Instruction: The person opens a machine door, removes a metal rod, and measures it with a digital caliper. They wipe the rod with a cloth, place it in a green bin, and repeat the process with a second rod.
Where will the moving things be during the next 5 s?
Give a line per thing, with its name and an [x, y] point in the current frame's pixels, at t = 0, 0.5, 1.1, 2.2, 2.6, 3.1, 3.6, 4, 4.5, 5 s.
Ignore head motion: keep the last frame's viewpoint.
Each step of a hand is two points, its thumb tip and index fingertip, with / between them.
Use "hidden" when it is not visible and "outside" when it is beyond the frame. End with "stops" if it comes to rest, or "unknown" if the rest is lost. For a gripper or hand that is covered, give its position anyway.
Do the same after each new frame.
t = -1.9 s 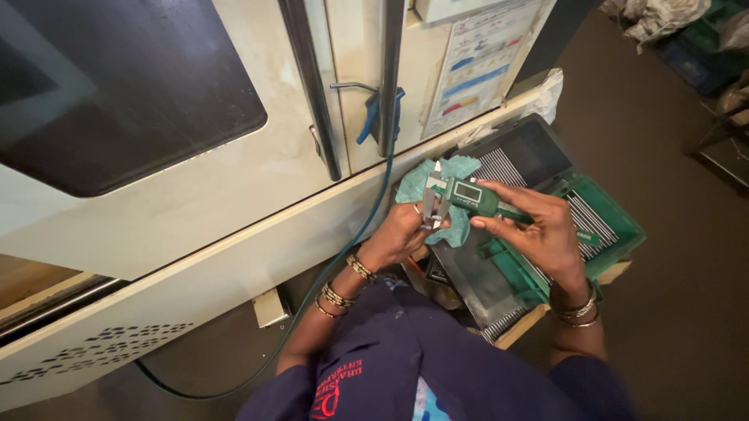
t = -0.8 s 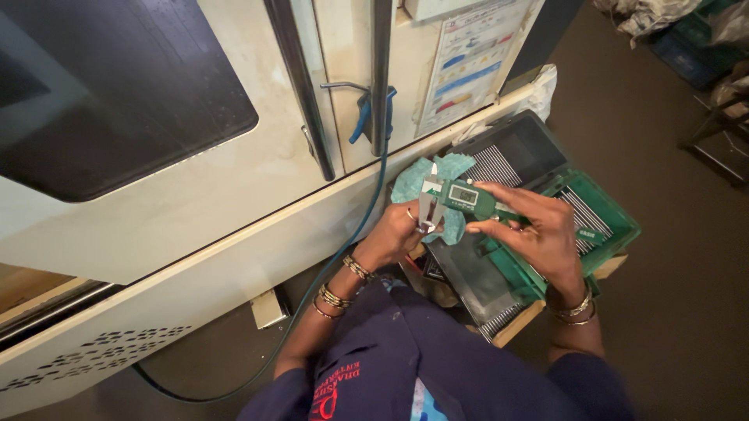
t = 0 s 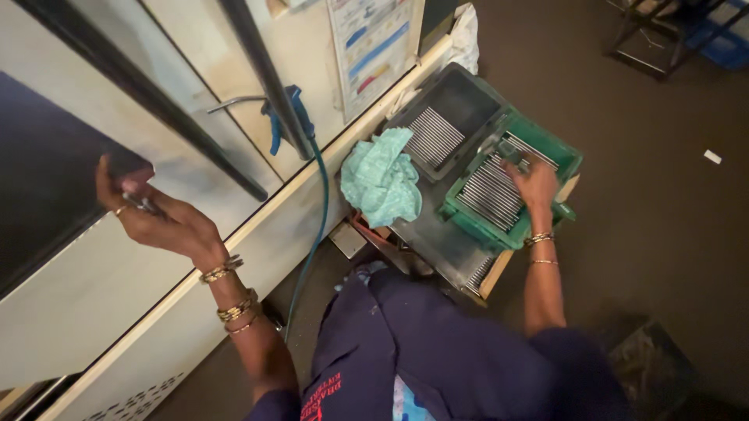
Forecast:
green digital caliper: [522, 164] [510, 156] [505, 150] [510, 164] [496, 176] stops
sliding machine door with window: [99, 205] [83, 184] [54, 180] [20, 219] outside outside outside outside outside outside
metal rod: [140, 203] [207, 158] [210, 154] [162, 196] [17, 216] outside outside outside outside outside
metal rod: hidden hidden hidden hidden hidden hidden hidden outside [3, 86] outside
left hand: [144, 174]/[134, 159] [198, 115]/[196, 136] [208, 119]/[186, 120] [165, 152]/[136, 161] [31, 172]/outside outside outside outside outside outside
right hand: [501, 164]/[520, 155] [493, 165]/[512, 152] [508, 153]/[526, 144] [515, 153]/[531, 146] [513, 140]/[526, 135] [327, 191]/[319, 181] outside/[14, 119] outside outside outside

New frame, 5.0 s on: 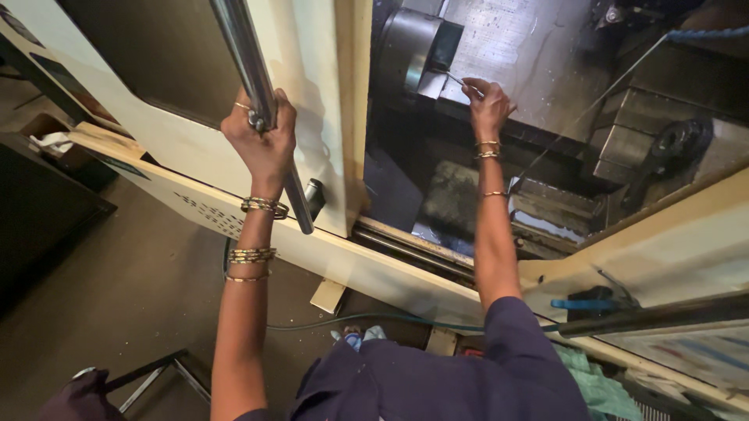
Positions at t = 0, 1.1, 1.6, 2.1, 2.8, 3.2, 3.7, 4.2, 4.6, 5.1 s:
sliding machine door with window: [193, 108] [186, 113] [201, 131] [203, 116] [202, 95] [275, 121] [310, 130] [363, 170] [398, 181] [391, 175]
metal rod: [258, 120] [244, 120] [244, 114] [246, 119] [242, 117] [290, 136] [352, 160] [462, 221] [506, 236] [471, 241]
metal rod: [461, 83] [449, 73] [452, 73] [452, 73] [444, 86] [444, 86] hidden hidden hidden hidden
teal cloth: [593, 386] [593, 386] [593, 386] [593, 386] [593, 386] [593, 386] [593, 386] [593, 386] [559, 409] [551, 397]
left hand: [281, 91]/[274, 105] [269, 91]/[261, 109] [270, 84]/[260, 100] [270, 87]/[262, 104] [267, 99]/[264, 113] [275, 102]/[280, 112] [377, 144]/[370, 158] [497, 202]/[485, 213] [537, 221]/[523, 232] [494, 238]/[485, 243]
right hand: [462, 83]/[466, 81] [465, 66]/[470, 58] [454, 89]/[471, 59] [453, 91]/[472, 56] [402, 257]/[400, 243] [701, 383]/[724, 391] [744, 364]/outside [559, 418]/[568, 415] outside/[563, 412] [539, 378]/[557, 376]

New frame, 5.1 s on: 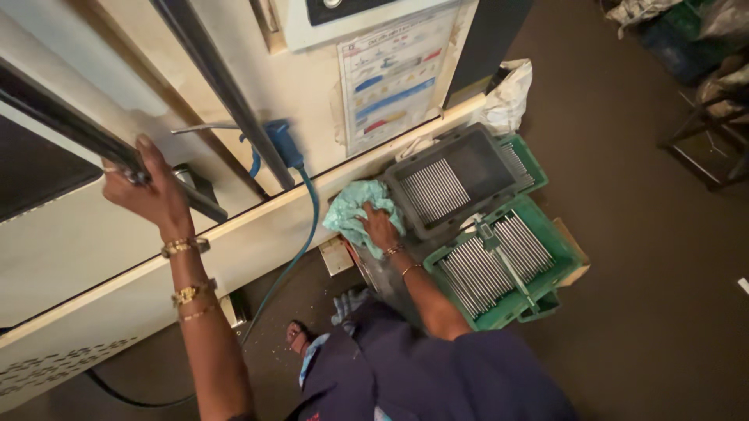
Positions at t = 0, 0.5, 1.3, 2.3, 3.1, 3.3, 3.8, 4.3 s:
green digital caliper: [495, 248] [495, 248] [437, 255] [382, 337] [374, 346] [375, 343] [368, 343] [362, 343]
sliding machine door with window: [94, 181] [67, 157] stops
metal rod: [135, 177] [263, 319] [313, 279] [342, 361] [330, 369] [327, 371] [320, 372] [318, 369]
left hand: [152, 156]/[154, 167] [264, 283]/[279, 300] [302, 302]/[317, 305] [332, 361]/[352, 357] [311, 372]/[342, 362] [310, 375]/[344, 357] [304, 378]/[342, 362] [304, 376]/[337, 360]
right hand: [347, 210]/[357, 197] [395, 256]/[408, 237] [428, 262]/[447, 248] [375, 354]/[380, 311] [387, 364]/[382, 319] [389, 362]/[383, 318] [382, 362]/[378, 318] [377, 361]/[372, 319]

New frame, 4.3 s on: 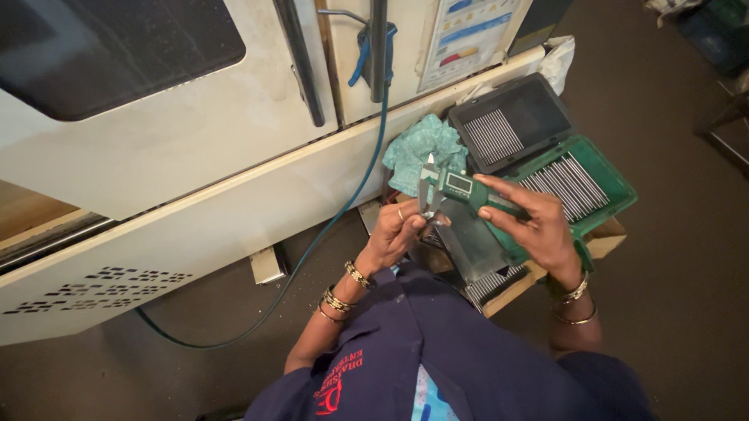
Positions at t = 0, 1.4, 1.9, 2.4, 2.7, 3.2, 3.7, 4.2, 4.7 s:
metal rod: [431, 220] [436, 235] [438, 231] [438, 228] [436, 236] stops
left hand: [423, 218]/[443, 219] [431, 232]/[440, 225] [430, 231]/[445, 223] [429, 226]/[447, 223] [427, 236]/[444, 227] stops

